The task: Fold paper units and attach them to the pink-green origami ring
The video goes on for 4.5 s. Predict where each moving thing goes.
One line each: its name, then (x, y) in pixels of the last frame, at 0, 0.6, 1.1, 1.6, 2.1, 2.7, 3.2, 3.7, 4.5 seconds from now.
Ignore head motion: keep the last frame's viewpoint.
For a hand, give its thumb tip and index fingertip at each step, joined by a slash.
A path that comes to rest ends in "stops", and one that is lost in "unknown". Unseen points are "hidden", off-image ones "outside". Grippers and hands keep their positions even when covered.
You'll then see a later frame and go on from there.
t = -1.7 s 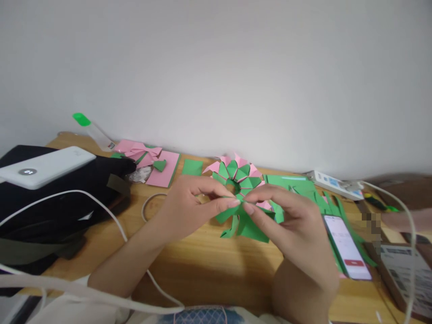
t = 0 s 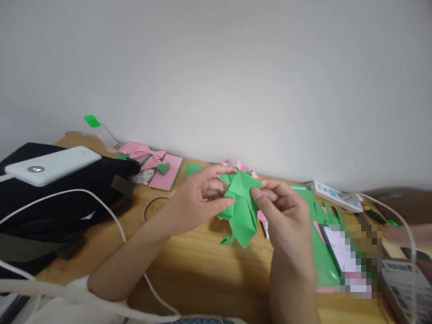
green folded paper unit: (242, 207) (233, 177) (235, 204) (233, 215) (235, 217) (238, 198) (238, 186) (237, 186) (257, 224)
left hand: (235, 199)/(236, 172) (234, 191)/(231, 180) (231, 203)/(230, 212) (228, 201)/(239, 206) (226, 209)/(231, 219) (232, 210)/(232, 215) (230, 202)/(225, 211) (228, 200)/(223, 213) (247, 228)/(252, 235)
right hand: (253, 190)/(255, 191) (241, 189)/(244, 192) (248, 197)/(236, 186) (250, 204)/(240, 206) (252, 207)/(237, 206) (243, 191)/(246, 201) (245, 191)/(245, 195) (246, 192)/(243, 198) (271, 232)/(264, 232)

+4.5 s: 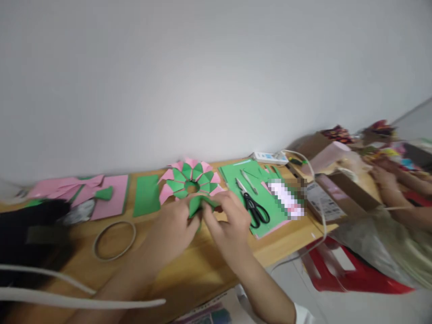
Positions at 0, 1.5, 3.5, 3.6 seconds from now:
green folded paper unit: (200, 203) (190, 220) (196, 217) (196, 216)
left hand: (196, 211)/(202, 214) (196, 225)/(193, 227) (196, 217)/(206, 207) (197, 217)/(206, 208)
right hand: (209, 204)/(202, 206) (198, 215)/(194, 212) (207, 215)/(201, 211) (209, 215)/(202, 211)

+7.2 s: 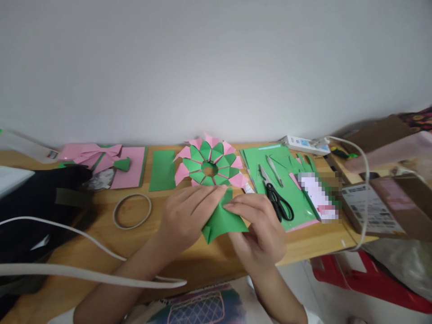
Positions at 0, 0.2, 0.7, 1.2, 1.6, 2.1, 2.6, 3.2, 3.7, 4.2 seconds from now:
green folded paper unit: (223, 220) (218, 219) (211, 202) (204, 189) (208, 193) (208, 200) (195, 201) (195, 203) (196, 207) (195, 216)
left hand: (212, 203)/(232, 190) (210, 202)/(227, 189) (208, 197)/(224, 190) (217, 196)/(215, 191) (217, 198)/(218, 204) (203, 199)/(219, 191) (210, 206)/(211, 210) (199, 203)/(202, 217) (199, 206)/(215, 200) (198, 215)/(213, 191)
right hand: (231, 215)/(224, 209) (226, 213)/(217, 207) (221, 206)/(214, 200) (227, 197)/(219, 188) (220, 196)/(219, 200) (216, 201)/(209, 202) (210, 200)/(205, 201) (208, 201)/(203, 202) (210, 209)/(203, 206) (210, 220)/(199, 212)

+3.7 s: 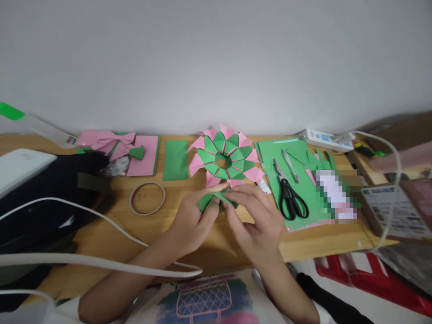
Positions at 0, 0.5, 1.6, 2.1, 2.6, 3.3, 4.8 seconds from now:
green folded paper unit: (215, 199) (216, 208) (227, 191) (225, 194) (221, 191) (212, 194) (227, 192)
left hand: (217, 198)/(232, 193) (218, 207)/(234, 184) (223, 184)/(222, 181) (232, 206)/(232, 178) (230, 205)/(230, 190) (222, 202)/(229, 187) (227, 203)/(234, 180)
right hand: (229, 201)/(224, 198) (231, 213)/(222, 204) (243, 191)/(241, 177) (237, 189)/(233, 185) (234, 192)/(230, 189) (228, 195)/(224, 194) (238, 194)/(231, 191)

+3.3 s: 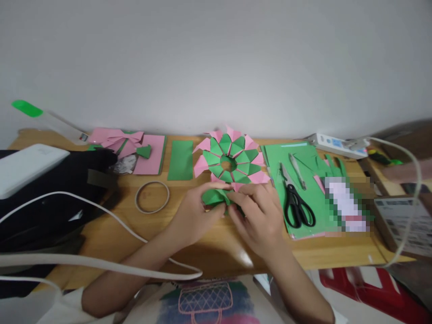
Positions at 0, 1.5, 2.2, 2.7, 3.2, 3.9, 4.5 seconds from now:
green folded paper unit: (216, 197) (231, 197) (220, 167) (216, 168) (217, 166) (220, 174) (223, 181)
left hand: (225, 205)/(233, 190) (231, 207)/(239, 185) (215, 159)/(223, 150) (215, 158)/(222, 153) (212, 156)/(216, 154) (217, 164)/(218, 163) (220, 170)/(220, 174)
right hand: (232, 199)/(228, 198) (242, 198)/(235, 195) (230, 167)/(218, 165) (229, 164)/(217, 165) (232, 163)/(228, 165) (231, 169)/(227, 166) (228, 174)/(224, 175)

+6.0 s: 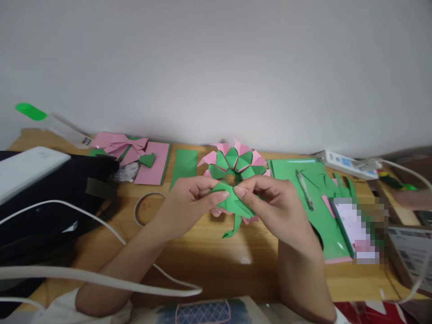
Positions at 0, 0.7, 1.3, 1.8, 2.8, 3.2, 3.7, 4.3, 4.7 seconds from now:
green folded paper unit: (231, 200) (230, 193) (233, 190) (232, 183) (232, 194) (227, 180) (230, 185) stops
left hand: (232, 195)/(232, 200) (230, 192)/(226, 172) (223, 200)/(234, 185) (221, 196)/(233, 187) (220, 191)/(233, 194) (217, 188)/(223, 183) (219, 188)/(223, 182) (217, 186)/(221, 184) (217, 193)/(225, 192)
right hand: (234, 189)/(237, 202) (231, 202)/(237, 199) (231, 216)/(235, 180) (234, 201)/(236, 169) (225, 202)/(229, 193) (227, 206)/(234, 190) (245, 198)/(242, 201) (245, 200)/(245, 203) (243, 194)/(245, 191)

